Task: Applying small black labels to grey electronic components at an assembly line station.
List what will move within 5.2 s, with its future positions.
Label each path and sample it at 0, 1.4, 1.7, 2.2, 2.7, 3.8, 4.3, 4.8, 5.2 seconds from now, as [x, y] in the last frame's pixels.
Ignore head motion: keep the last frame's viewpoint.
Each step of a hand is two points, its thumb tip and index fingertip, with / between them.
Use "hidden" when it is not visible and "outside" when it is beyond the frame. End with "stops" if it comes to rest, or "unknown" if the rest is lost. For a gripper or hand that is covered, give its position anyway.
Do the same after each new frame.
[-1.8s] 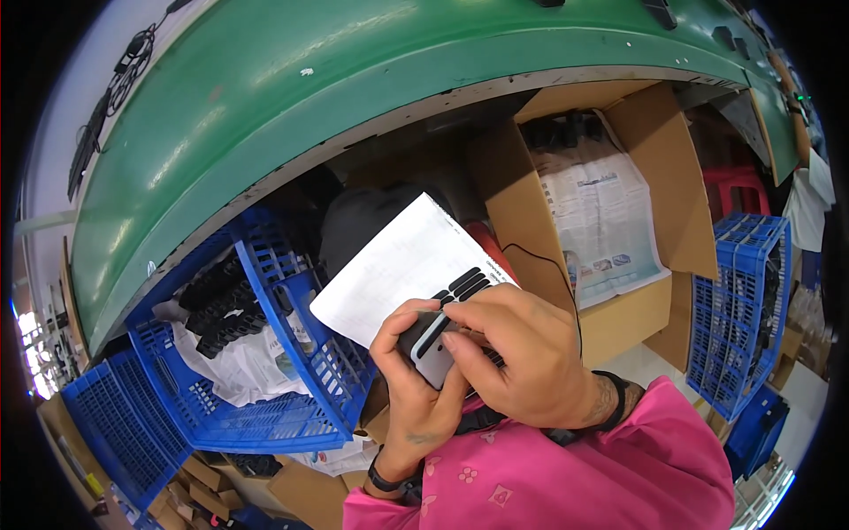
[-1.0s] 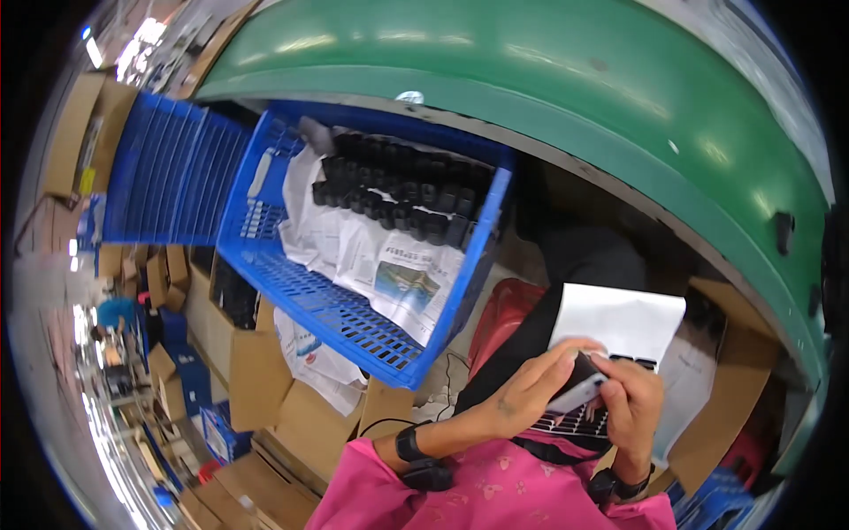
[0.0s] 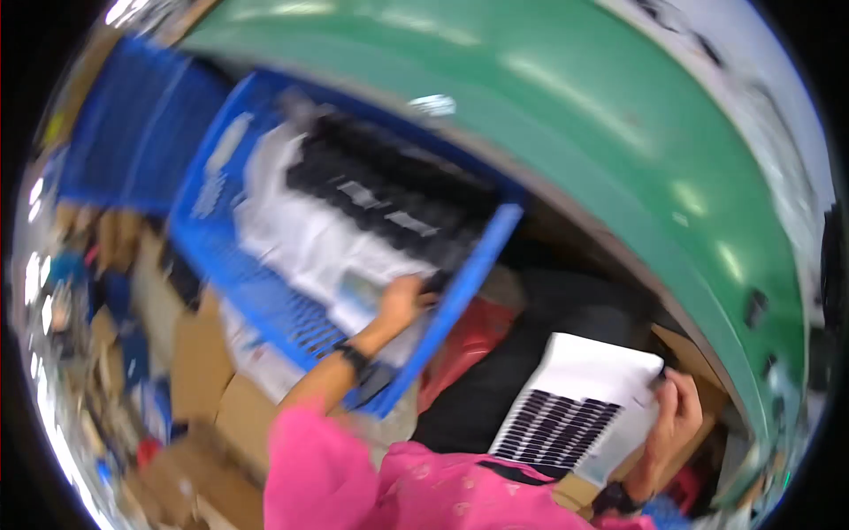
grey and black electronic component: [755, 309] [536, 381] [536, 380] [538, 379] [505, 355] [537, 446] [539, 445] [538, 443] [532, 419]
white sheet of black labels: [577, 405] [549, 388] [543, 389] [549, 389] [543, 393] [591, 395] stops
small black label strip: hidden hidden hidden [586, 399] [584, 397] [596, 449] [596, 447] [593, 444] [578, 416]
left hand: [433, 297]/[419, 290] [579, 394]/[579, 356] [579, 396]/[577, 356] [583, 397]/[579, 358] [571, 379]/[568, 328] [587, 461]/[602, 423] [590, 460]/[601, 421] [583, 458]/[595, 418] [585, 434]/[587, 398]
right hand: [671, 384]/[668, 374] [582, 413]/[602, 401] [582, 406]/[593, 398] [589, 411]/[601, 405] [590, 406]/[597, 408] [609, 458]/[613, 453] [609, 453]/[612, 451] [606, 450]/[610, 447] [583, 444]/[587, 442]

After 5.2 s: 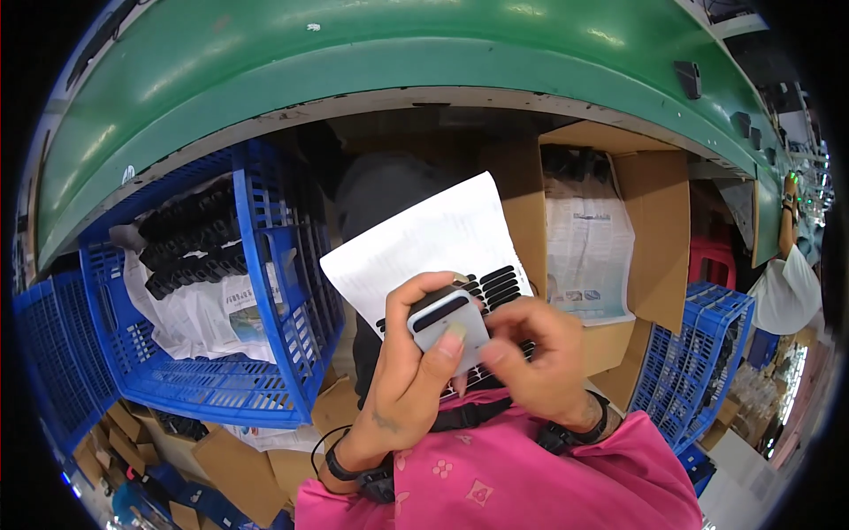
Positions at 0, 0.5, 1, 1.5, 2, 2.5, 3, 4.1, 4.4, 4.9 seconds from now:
grey and black electronic component: [447, 327] [390, 381] [339, 343] [441, 377] [447, 389] [468, 382] [472, 367] [469, 361] [470, 359] [435, 350]
small black label strip: [439, 313] hidden hidden hidden hidden hidden hidden hidden hidden [449, 390]
small black label strip: hidden hidden [423, 314] [464, 373] [489, 320] [478, 302] [481, 370] [472, 358] [472, 355] [431, 324]
left hand: [460, 334]/[448, 279] [405, 402]/[401, 351] [355, 356]/[341, 316] [453, 391]/[436, 323] [463, 408]/[466, 330] [478, 390]/[473, 321] [486, 388]/[469, 316] [481, 374]/[466, 316] [481, 374]/[465, 314] [432, 347]/[429, 299]
right hand: [491, 338]/[501, 330] [461, 352]/[457, 325] [449, 316]/[448, 306] [492, 371]/[495, 359] [510, 328]/[512, 305] [508, 318]/[518, 315] [523, 365]/[527, 355] [509, 354]/[520, 350] [503, 349]/[514, 343] [493, 300]/[469, 297]

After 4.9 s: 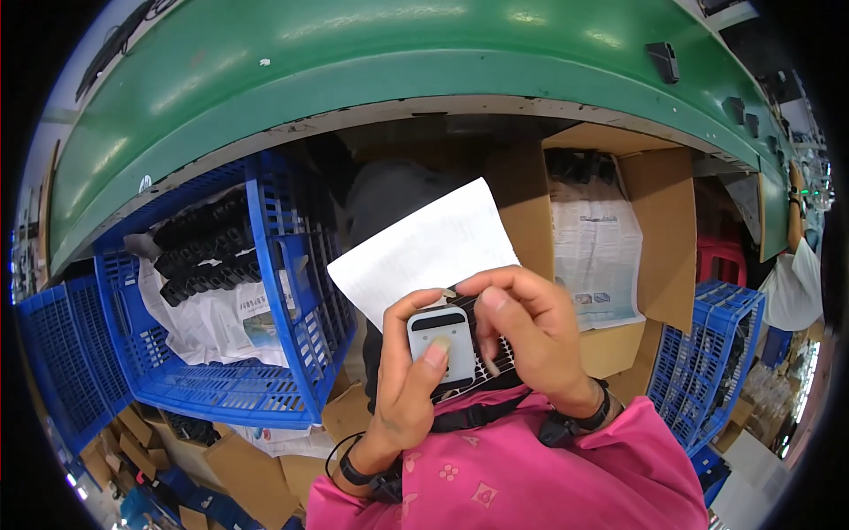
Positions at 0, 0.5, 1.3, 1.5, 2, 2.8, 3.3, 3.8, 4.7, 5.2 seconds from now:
grey and black electronic component: [440, 346] [441, 350] [450, 355] [455, 352] [458, 343] [439, 313] [455, 302] [463, 286] [469, 301] [470, 297]
small black label strip: [436, 321] [441, 340] [453, 333] [459, 330] [464, 316] [443, 299] [458, 296] [463, 296] [471, 296] [472, 293]
left hand: [438, 342]/[436, 298] [447, 362]/[430, 304] [455, 358]/[451, 315] [460, 355]/[458, 315] [467, 339]/[463, 307] [446, 329]/[455, 298] [473, 319]/[439, 263] [470, 304]/[447, 253] [484, 313]/[459, 260] [484, 311]/[459, 258]
right hand: [495, 296]/[473, 295] [478, 344]/[481, 318] [527, 354]/[498, 317] [533, 354]/[508, 317] [540, 337]/[521, 302] [501, 341]/[524, 327] [495, 304]/[496, 267] [499, 313]/[508, 301] [499, 300]/[509, 288] [500, 296]/[508, 286]

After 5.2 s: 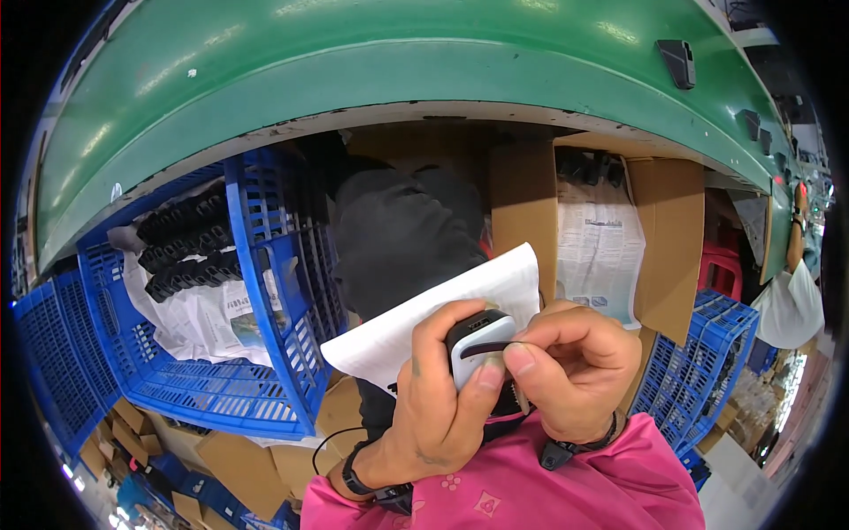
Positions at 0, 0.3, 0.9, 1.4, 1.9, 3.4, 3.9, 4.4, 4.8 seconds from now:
grey and black electronic component: [480, 347] [480, 346] [477, 346] [472, 345] [463, 351] [470, 352] [479, 403] [270, 288] [289, 266]
small black label strip: [484, 348] [482, 347] [477, 343] [473, 342] [461, 337] [466, 328] hidden hidden hidden
left hand: [495, 363]/[470, 300] [497, 362]/[469, 298] [494, 363]/[470, 300] [468, 364]/[464, 297] [449, 359]/[448, 299] [424, 370]/[440, 271] [464, 421]/[434, 374] [280, 295]/[271, 299] [297, 276]/[283, 273]
right hand: [515, 354]/[525, 342] [512, 354]/[521, 340] [508, 347]/[519, 337] [501, 344]/[516, 336] [525, 336]/[522, 321] [506, 307]/[481, 312] [485, 335]/[464, 352] [506, 358]/[501, 333] [605, 303]/[599, 291]

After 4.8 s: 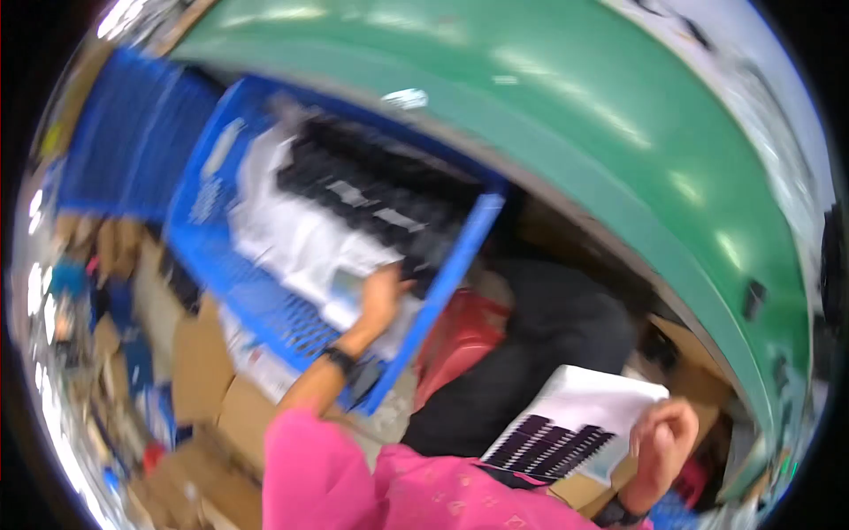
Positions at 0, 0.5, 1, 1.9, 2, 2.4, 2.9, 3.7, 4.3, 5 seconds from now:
grey and black electronic component: [753, 299] [749, 291] [647, 451] [613, 404] [613, 405] [622, 442] stops
small black label strip: hidden hidden hidden hidden hidden [607, 459] [606, 446] stops
left hand: [410, 284]/[398, 273] [374, 311]/[371, 296] outside [590, 416]/[595, 354] [594, 414]/[598, 356] [591, 465]/[612, 417] [596, 460]/[613, 420] stops
right hand: [663, 419]/[655, 416] [742, 285]/[753, 296] [662, 466]/[602, 445] [566, 436]/[584, 433] [565, 454]/[580, 454] [625, 465]/[630, 458] [624, 450]/[627, 444] stops

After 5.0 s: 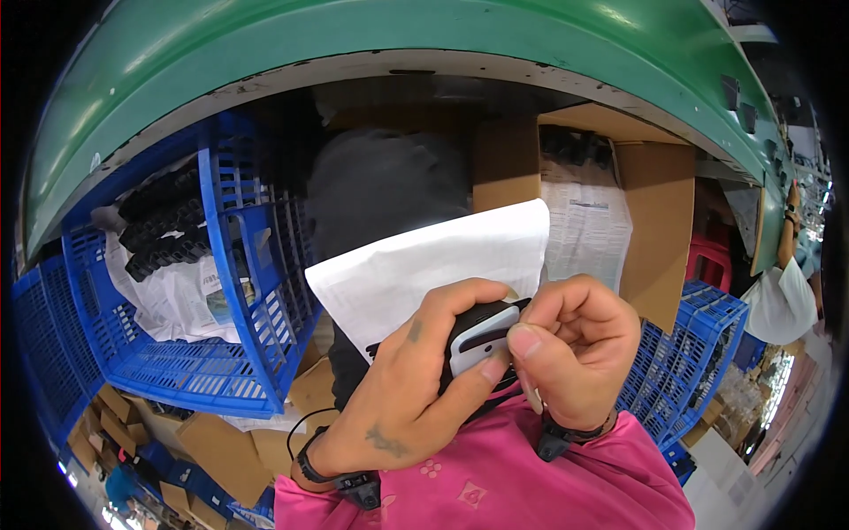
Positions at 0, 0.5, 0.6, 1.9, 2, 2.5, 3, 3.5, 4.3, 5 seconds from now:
grey and black electronic component: [483, 341] [484, 342] [482, 340] [467, 315] [444, 307] [386, 264] [420, 280] [457, 376] [450, 346] [478, 325]
white sheet of black labels: [436, 291] [436, 291] [436, 291] [436, 291] [436, 291] [448, 310] [438, 302] stops
small black label strip: [483, 339] [483, 340] [481, 339] [411, 343] [383, 338] [421, 319] [443, 336] hidden hidden hidden
small black label strip: hidden hidden hidden hidden hidden hidden hidden [505, 305] [483, 281] [507, 229]
left hand: [503, 364]/[495, 295] [503, 362]/[493, 296] [501, 363]/[490, 294] [473, 365]/[470, 253] [452, 355]/[433, 234] [424, 275]/[423, 223] [445, 281]/[422, 212] [476, 406]/[480, 317] [482, 374]/[470, 286] [499, 342]/[501, 275]
right hand: [528, 336]/[533, 321] [521, 335]/[530, 320] [515, 333]/[524, 319] [522, 327]/[525, 274] [503, 346]/[517, 302] [425, 355]/[407, 332] [467, 389]/[479, 381] [536, 320]/[544, 295] [508, 282]/[510, 279] [536, 221]/[532, 228]

